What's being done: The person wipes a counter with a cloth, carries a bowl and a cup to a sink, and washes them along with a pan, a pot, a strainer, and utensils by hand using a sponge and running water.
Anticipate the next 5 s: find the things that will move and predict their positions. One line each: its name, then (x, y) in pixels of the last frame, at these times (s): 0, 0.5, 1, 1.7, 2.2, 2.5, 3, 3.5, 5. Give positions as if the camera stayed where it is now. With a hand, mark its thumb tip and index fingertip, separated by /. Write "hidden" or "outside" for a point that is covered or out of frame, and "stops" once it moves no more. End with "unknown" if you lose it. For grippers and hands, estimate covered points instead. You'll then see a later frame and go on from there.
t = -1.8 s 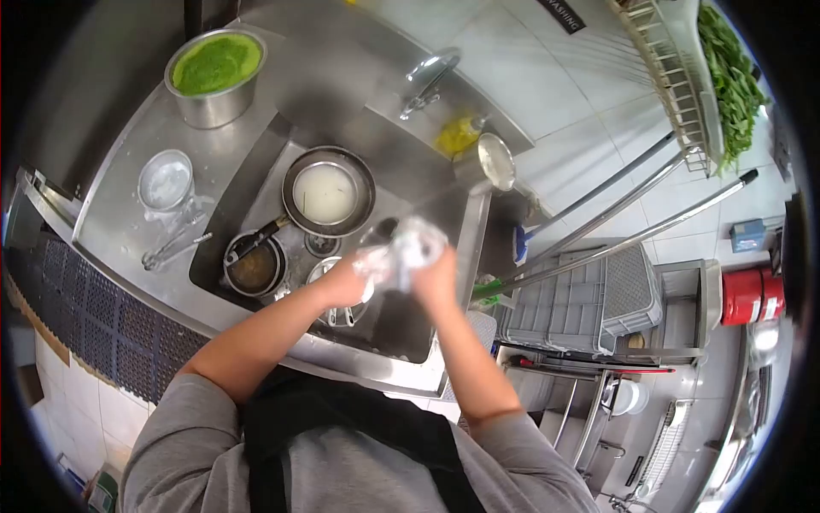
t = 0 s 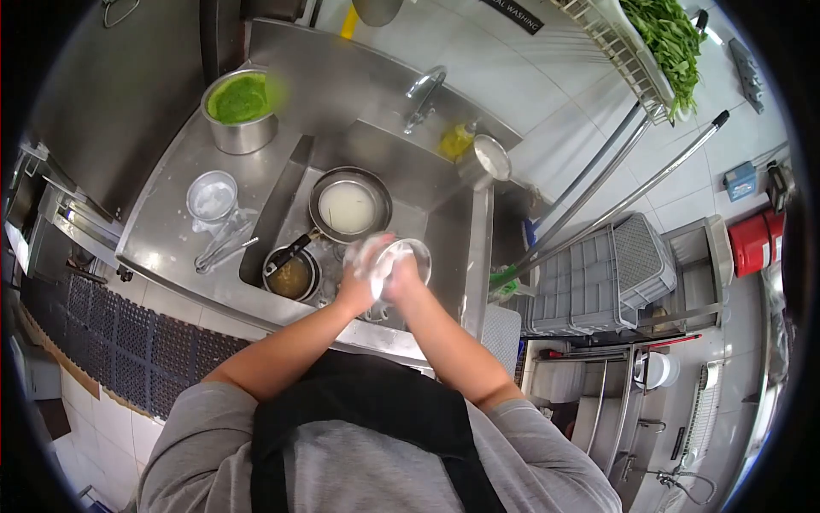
small steel pot: (404, 267) (381, 282) (377, 265) (339, 213) (339, 207) (365, 173) (379, 160) (374, 157) (376, 142)
soapy sponge: (396, 260) (372, 267) (375, 283) (494, 173) (488, 157) stops
left hand: (388, 262)/(390, 238) (390, 244)/(388, 260) (377, 236)/(378, 236) (330, 218)/(330, 218) (319, 212)/(324, 187) (349, 169)/(351, 152) (372, 152)/(368, 148) (366, 144)/(368, 140) (356, 136)/(358, 126)
right hand: (379, 246)/(369, 242) (389, 285)/(381, 281) (385, 277)/(377, 272) (492, 171)/(494, 171) (422, 120)/(426, 112) (408, 132)/(420, 127) (382, 91)/(377, 101) (380, 112)/(376, 121) (398, 124)/(378, 133)

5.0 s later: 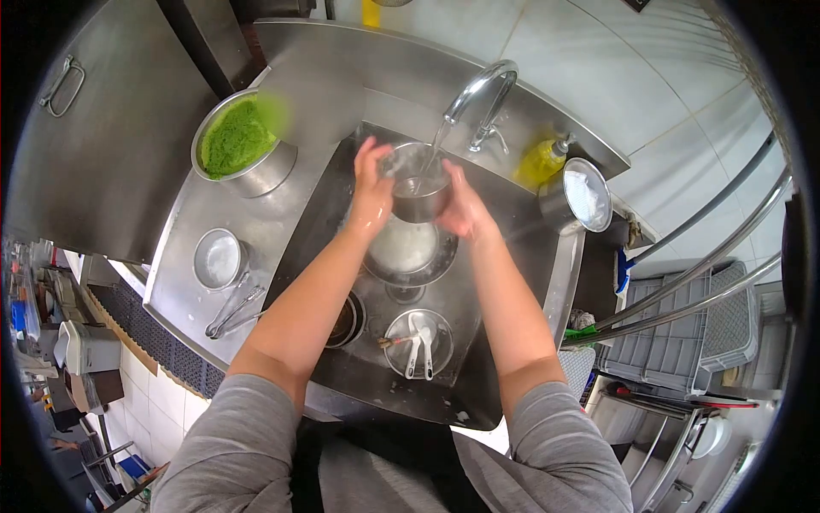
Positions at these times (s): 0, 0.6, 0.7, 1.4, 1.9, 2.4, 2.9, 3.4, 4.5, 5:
small steel pot: (416, 182) (429, 208) (424, 204) (426, 181) (403, 174) (438, 182) (423, 182) (416, 224) (153, 286) (153, 286)
metal tongs: (234, 312) (234, 312) (234, 312) (234, 312) (234, 312) (234, 312) (234, 312) (234, 312) (419, 199) (442, 186)
left hand: (386, 175)/(388, 159) (450, 164)/(468, 158) (446, 161)/(458, 157) (413, 144)/(420, 133) (347, 146)/(365, 154) (422, 157)/(429, 151) (412, 197)/(421, 190) (378, 240)/(429, 246) (199, 358)/(183, 343) (444, 150)/(444, 154)
right hand: (446, 158)/(422, 165) (446, 188)/(445, 156) (444, 182)/(438, 156) (434, 198)/(431, 161) (427, 172)/(421, 159) (455, 198)/(439, 174) (404, 126)/(404, 128) (421, 247)/(421, 236) (420, 179)/(420, 179) (456, 154)/(426, 153)

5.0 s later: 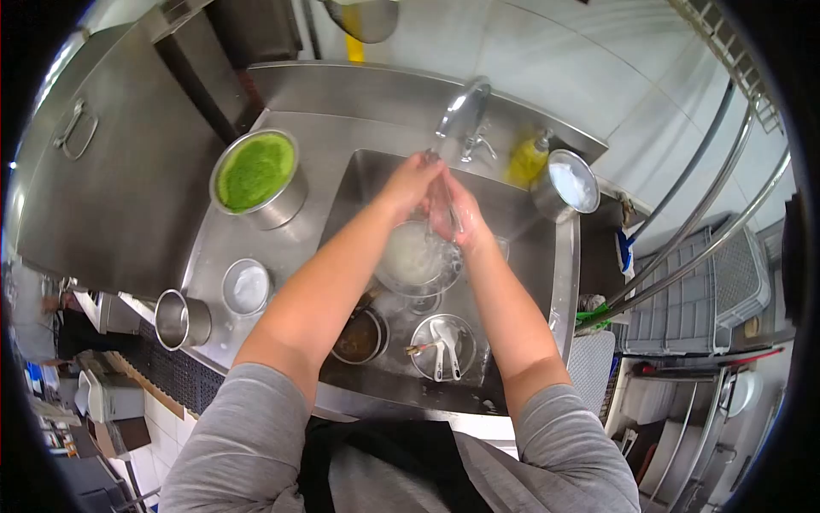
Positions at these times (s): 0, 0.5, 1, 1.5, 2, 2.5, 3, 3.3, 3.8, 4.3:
metal tongs: (442, 195) (433, 182) (408, 178) (417, 190) (422, 176) (424, 209) (152, 315) (169, 328) stops
wooden chopsticks: (423, 348) (423, 348) (423, 348) (423, 348) (423, 348) (423, 348) (423, 348) (423, 348) (423, 348) (428, 322)
left hand: (440, 162)/(440, 165) (459, 140)/(456, 144) (404, 138)/(407, 133) (423, 186)/(429, 185) (437, 145)/(420, 146) (433, 176)/(423, 174) (134, 297)/(129, 292) (146, 311)/(129, 304) (351, 390)/(358, 383) (439, 349)/(434, 329)
right hand: (450, 164)/(424, 167) (443, 168)/(417, 175) (449, 161)/(426, 169) (417, 159)/(414, 169) (430, 164)/(416, 172) (446, 206)/(438, 189) (436, 358)/(436, 354) (446, 353)/(447, 350) (432, 366)/(448, 331) (474, 374)/(472, 370)

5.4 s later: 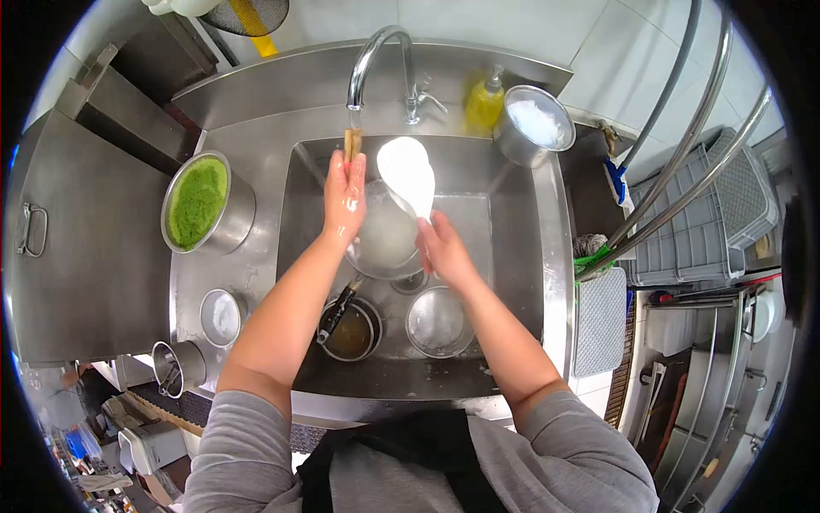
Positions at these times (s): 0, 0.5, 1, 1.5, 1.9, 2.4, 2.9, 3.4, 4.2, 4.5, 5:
white rice paddle: (401, 177) (370, 180) (360, 188) (330, 222) (354, 186) (372, 176) (356, 188) (265, 270) (169, 383) (161, 369) (162, 355)
white rice paddle: (414, 177) (384, 176) (386, 171) (376, 191) (382, 183) (381, 141) (378, 162) (276, 249) (165, 377) (157, 363) (162, 344)
wooden chopsticks: (351, 156) (334, 162) (326, 171) (303, 193) (316, 151) (337, 137) (349, 138) (374, 215) (124, 411) (109, 409) (142, 390)
left hand: (359, 158)/(356, 170) (358, 142)/(353, 147) (342, 137)/(345, 143) (311, 176)/(311, 176) (329, 145)/(342, 150) (338, 128)/(367, 138) (376, 122)/(365, 122) (377, 221)/(370, 205) (109, 402)/(111, 386) (100, 409)/(96, 396) (158, 390)/(136, 373)
right hand: (419, 221)/(419, 221) (393, 215)/(393, 219) (397, 195)/(390, 188) (386, 206)/(377, 218) (381, 167)/(387, 207) (374, 152)/(370, 167) (398, 200)/(392, 185) (419, 341)/(429, 309) (182, 400)/(173, 387) (146, 374)/(145, 367) (248, 361)/(239, 348)

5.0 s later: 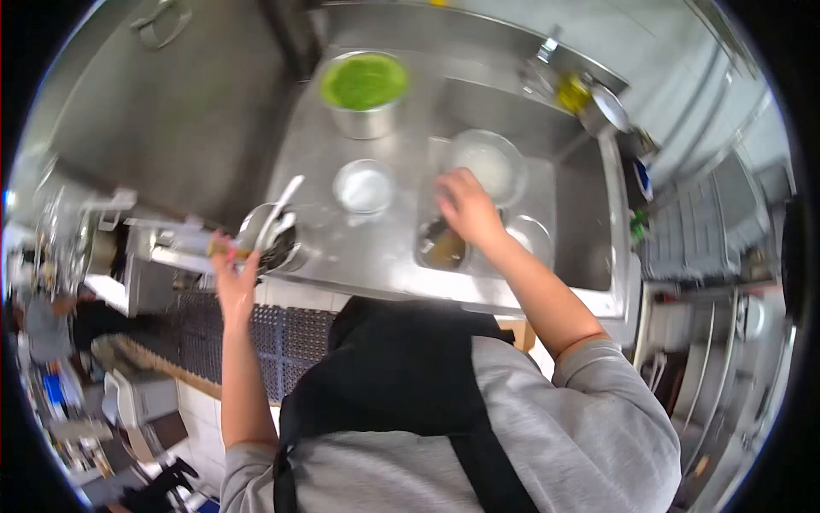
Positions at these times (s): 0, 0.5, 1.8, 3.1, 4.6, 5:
wooden chopsticks: (232, 251) (250, 259) stops
large steel pot: (527, 244) (521, 252) (530, 105) (531, 129) (520, 115) (510, 106)
left hand: (256, 254)/(223, 234) (377, 255)/(361, 219) (502, 75)/(507, 86) (514, 84)/(513, 97) (508, 108)/(524, 82) (502, 114)/(515, 86)
right hand: (443, 200)/(442, 183) (540, 259)/(549, 250) (535, 133)/(533, 114) (564, 96)/(557, 111) (493, 128)/(488, 123) (522, 92)/(502, 94)

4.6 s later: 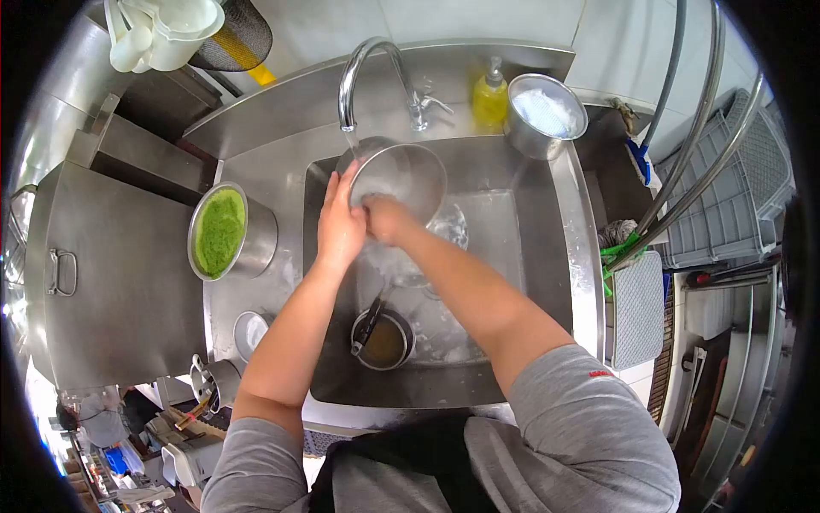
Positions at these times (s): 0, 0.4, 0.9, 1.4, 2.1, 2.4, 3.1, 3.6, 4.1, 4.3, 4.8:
large steel pot: (397, 187) (372, 188) (387, 211) (396, 170) (387, 215) (376, 175) (313, 214) (260, 404) (256, 440) (254, 439) (257, 424)
small shallow steel bowl: (251, 335) (251, 335) (251, 335) (251, 335) (251, 335) (251, 335) (251, 335) (251, 335) (271, 280) (348, 191) (342, 207)
left hand: (350, 209)/(356, 162) (350, 217)/(352, 171) (344, 183)/(331, 168) (343, 167)/(368, 165) (401, 159)/(417, 145) (348, 196)/(356, 194) (317, 258)/(288, 219) (266, 408)/(241, 411) (245, 464)/(236, 442) (243, 465)/(236, 443) (249, 454)/(242, 434)
right hand: (367, 221)/(367, 210) (379, 163)/(361, 172) (362, 168)/(382, 179) (446, 138)/(433, 150) (372, 253)/(383, 234) (383, 235)/(394, 215) (385, 270)/(383, 256) (350, 307)/(347, 286) (289, 281)/(293, 261) (366, 200)/(376, 183) (360, 186)/(354, 154)

